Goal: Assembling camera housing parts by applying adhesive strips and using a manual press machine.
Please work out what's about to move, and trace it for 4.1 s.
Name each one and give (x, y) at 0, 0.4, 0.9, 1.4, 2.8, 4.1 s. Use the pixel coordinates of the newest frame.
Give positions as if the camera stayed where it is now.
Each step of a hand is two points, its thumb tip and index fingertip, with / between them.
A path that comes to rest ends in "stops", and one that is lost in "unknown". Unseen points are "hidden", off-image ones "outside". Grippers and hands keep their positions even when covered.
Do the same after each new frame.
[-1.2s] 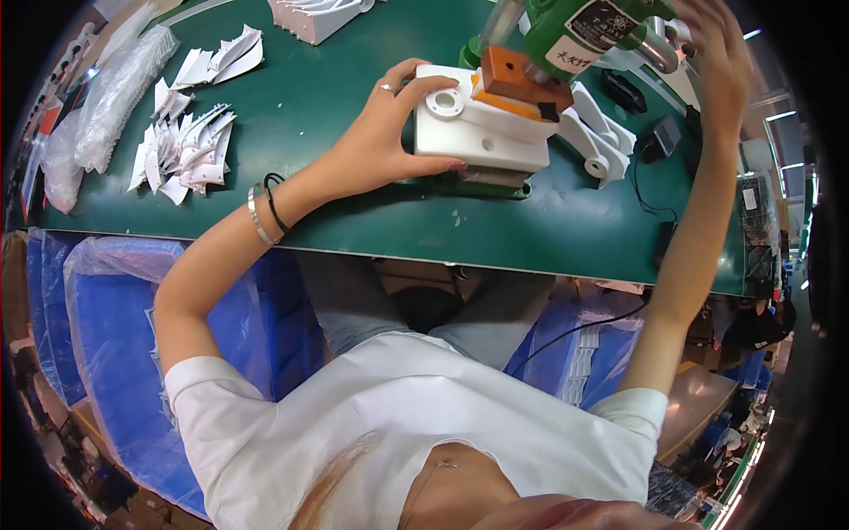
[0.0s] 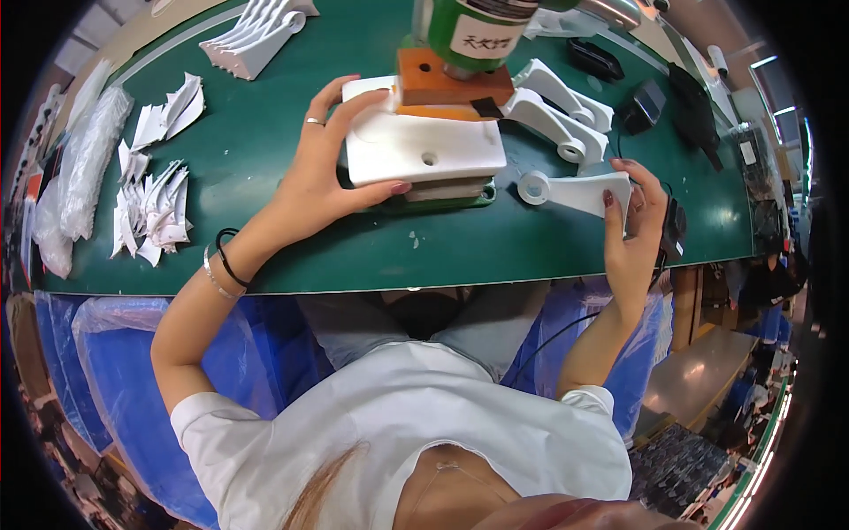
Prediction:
white plastic housing arm: (578, 193) (561, 181) (546, 134) (562, 157) stops
white plastic housing arm: (260, 50) (260, 50) (260, 50) (261, 39) (216, 206) (295, 248)
left hand: (400, 187)/(388, 95) (399, 185)/(388, 95) (395, 167)/(387, 96) (271, 48)/(255, 31) (227, 172)/(207, 164) (263, 239)/(260, 225)
right hand: (611, 194)/(623, 165) (590, 197)/(586, 177) (575, 160)/(578, 142) (485, 207)/(505, 210) (328, 211)/(284, 200) (241, 123)/(224, 112)

